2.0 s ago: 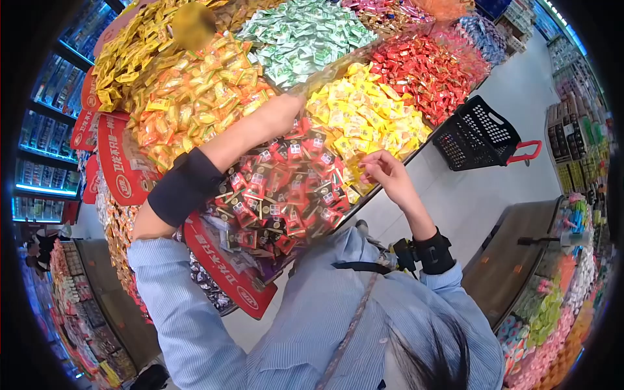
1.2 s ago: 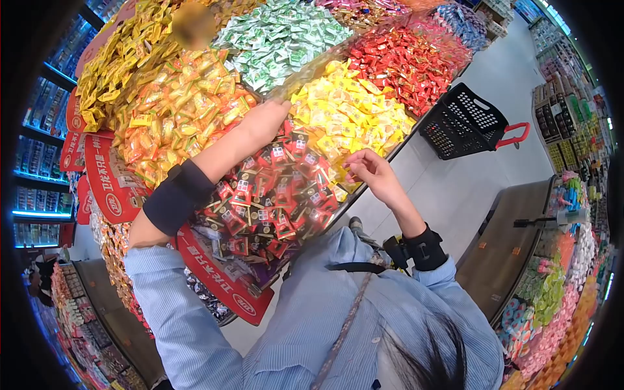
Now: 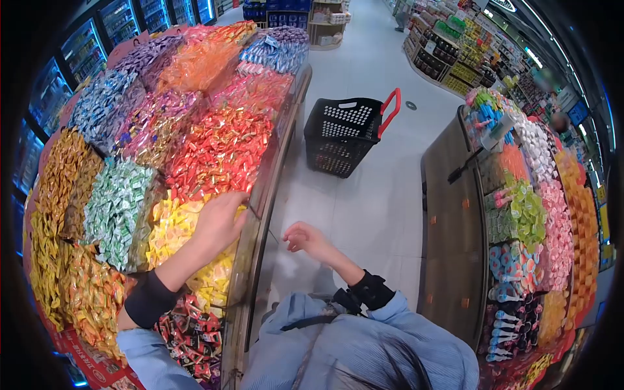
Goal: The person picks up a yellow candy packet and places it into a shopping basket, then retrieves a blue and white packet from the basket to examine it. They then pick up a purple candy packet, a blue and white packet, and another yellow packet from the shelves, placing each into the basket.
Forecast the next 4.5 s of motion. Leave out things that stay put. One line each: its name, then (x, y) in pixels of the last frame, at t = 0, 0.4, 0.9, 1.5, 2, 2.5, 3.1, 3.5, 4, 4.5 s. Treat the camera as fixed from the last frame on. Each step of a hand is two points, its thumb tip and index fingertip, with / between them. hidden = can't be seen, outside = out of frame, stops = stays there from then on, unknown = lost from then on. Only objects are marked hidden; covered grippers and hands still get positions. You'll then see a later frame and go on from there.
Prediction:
left hand: (245, 211)/(245, 196) (317, 138)/(314, 131) (314, 118)/(313, 117) (322, 88)/(322, 89) (325, 85)/(324, 87) (329, 94)/(328, 97) (321, 114)/(321, 116) (319, 118)/(319, 119) (319, 124)/(319, 125) (319, 125)/(319, 126)
right hand: (291, 238)/(288, 235) (372, 173)/(368, 173) (371, 130)/(368, 131) (354, 107)/(352, 108) (358, 100)/(358, 101) (353, 120)/(353, 121) (349, 146)/(348, 146) (345, 153)/(344, 154) (341, 163)/(338, 161) (339, 163)/(338, 164)

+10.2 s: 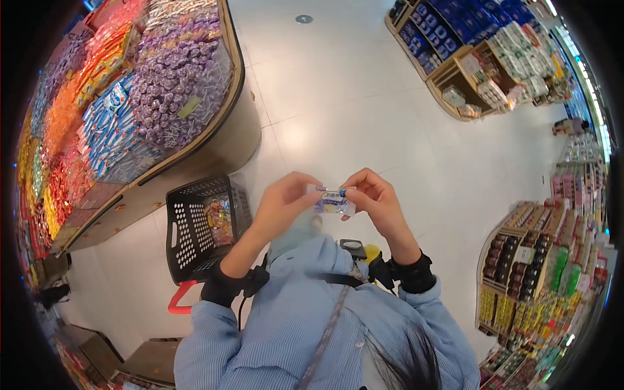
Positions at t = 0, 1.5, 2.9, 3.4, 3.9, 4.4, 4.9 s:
blue and white snack packet: (333, 201) outside outside outside outside outside outside
left hand: (318, 196)/(319, 184) outside outside outside outside outside outside
right hand: (349, 192)/(348, 190) outside outside outside outside outside outside

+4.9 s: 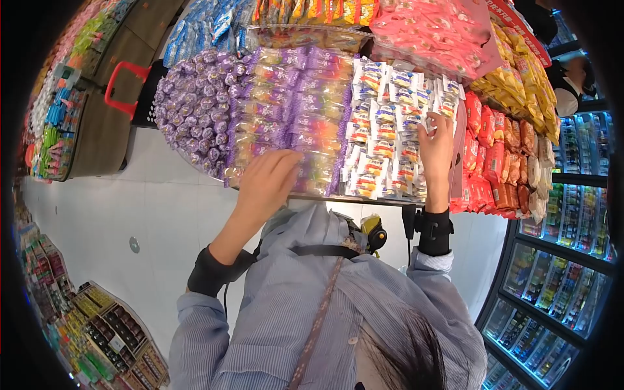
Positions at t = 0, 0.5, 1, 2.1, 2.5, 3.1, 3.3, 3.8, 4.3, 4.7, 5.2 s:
left hand: (294, 168)/(298, 155) (256, 174)/(253, 159) (168, 219)/(165, 211) (103, 209)/(105, 204) (94, 177)/(96, 173) (110, 121)/(112, 119) (117, 115)/(120, 115) (130, 112)/(132, 111) (147, 114)/(149, 113) (163, 112)/(165, 113) (171, 117)/(172, 117)
right hand: (422, 126)/(431, 114) (342, 164)/(338, 150) (222, 192)/(216, 184) (112, 169)/(114, 165) (111, 144)/(114, 142) (128, 115)/(131, 114) (134, 115)/(137, 115) (147, 116)/(149, 115) (170, 121)/(171, 122) (186, 121)/(187, 123) (186, 123)/(186, 125)

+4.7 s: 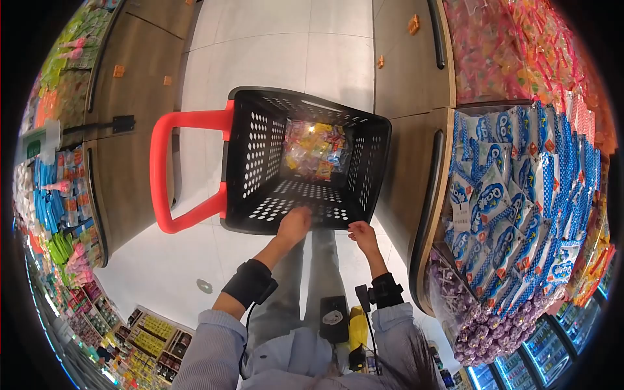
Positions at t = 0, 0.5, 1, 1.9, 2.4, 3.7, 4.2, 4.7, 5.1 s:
purple and clear candy packet: hidden hidden hidden hidden hidden (303, 163) (298, 280) outside outside
left hand: (308, 217)/(308, 215) (310, 211)/(310, 208) (292, 202)/(292, 198) (303, 171)/(305, 166) (311, 171)/(312, 166) (297, 173)/(298, 167) (280, 285)/(288, 260) outside outside
right hand: (351, 225)/(350, 225) (340, 220)/(339, 220) (335, 214)/(333, 215) (340, 189)/(336, 189) (331, 177)/(330, 177) (344, 218)/(338, 214) (362, 329)/(376, 304) outside outside

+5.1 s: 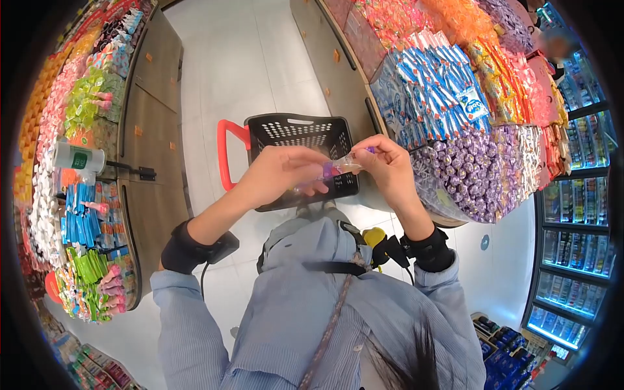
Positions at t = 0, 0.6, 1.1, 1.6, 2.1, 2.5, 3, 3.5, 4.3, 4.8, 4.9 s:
purple and clear candy packet: (340, 167) (377, 190) (481, 239) (498, 274) (513, 236) (514, 217) (524, 211) (538, 204) (527, 178) (527, 178) hidden
left hand: (319, 170)/(326, 161) (363, 192)/(367, 185) (468, 256)/(469, 243) (490, 290)/(491, 277) (503, 248)/(505, 239) (507, 223)/(507, 216) (520, 214)/(520, 207) (535, 207)/(540, 201) (523, 187)/(527, 183) (524, 188)/(526, 183) (529, 197)/(531, 192)
right hand: (359, 153)/(356, 149) (400, 174)/(397, 174) (489, 239)/(483, 228) (508, 266)/(504, 261) (520, 234)/(516, 230) (521, 215)/(518, 212) (528, 210)/(525, 207) (538, 203)/(536, 203) (536, 192)/(534, 192) stops

